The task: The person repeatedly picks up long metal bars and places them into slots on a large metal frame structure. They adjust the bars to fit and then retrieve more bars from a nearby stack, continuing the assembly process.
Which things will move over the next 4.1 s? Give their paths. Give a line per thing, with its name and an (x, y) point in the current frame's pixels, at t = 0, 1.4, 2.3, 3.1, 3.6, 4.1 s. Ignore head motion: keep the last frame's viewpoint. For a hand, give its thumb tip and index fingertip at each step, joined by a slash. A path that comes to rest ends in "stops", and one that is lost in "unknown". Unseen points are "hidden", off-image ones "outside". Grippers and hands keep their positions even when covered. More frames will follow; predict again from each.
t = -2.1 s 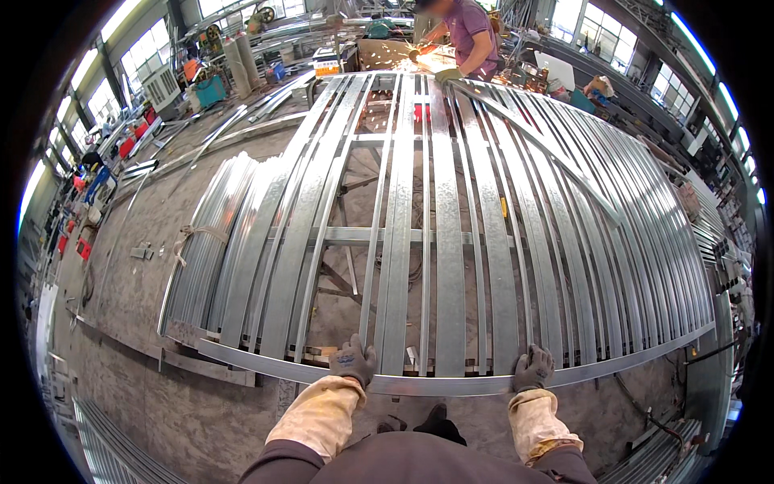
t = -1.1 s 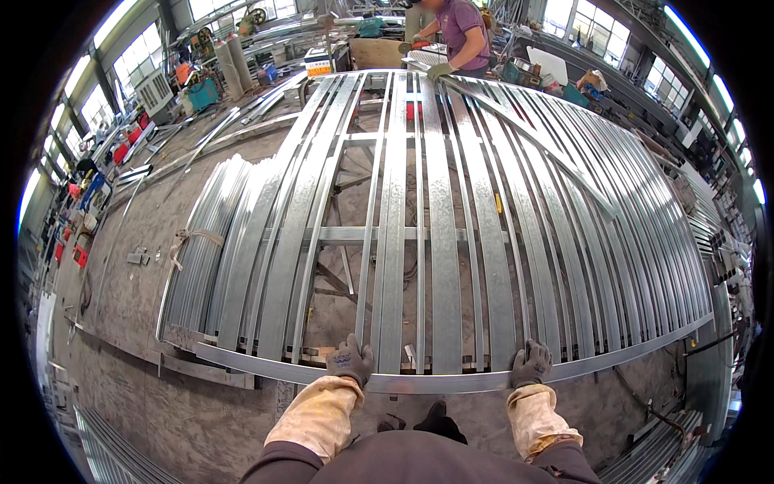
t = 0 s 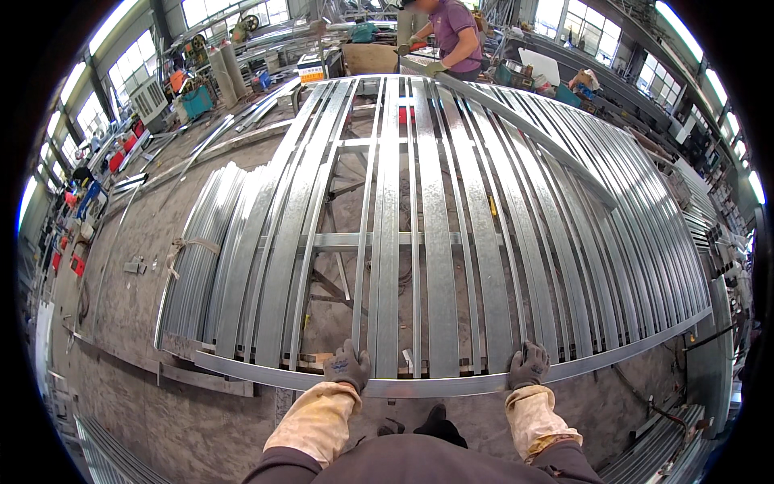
long flat galvanized metal bar: (520, 122) (520, 122) (520, 122) (520, 122) (372, 159) (379, 158)
left hand: (364, 354)/(349, 349) (364, 354)/(350, 350) (361, 354)/(350, 350) (350, 357)/(336, 343) (364, 363)/(349, 343) (364, 277)/(356, 273)
right hand: (519, 355)/(527, 343) (519, 354)/(527, 343) (515, 356)/(525, 344) (470, 234)/(459, 247) (360, 258)/(394, 242) (364, 263)/(392, 256)

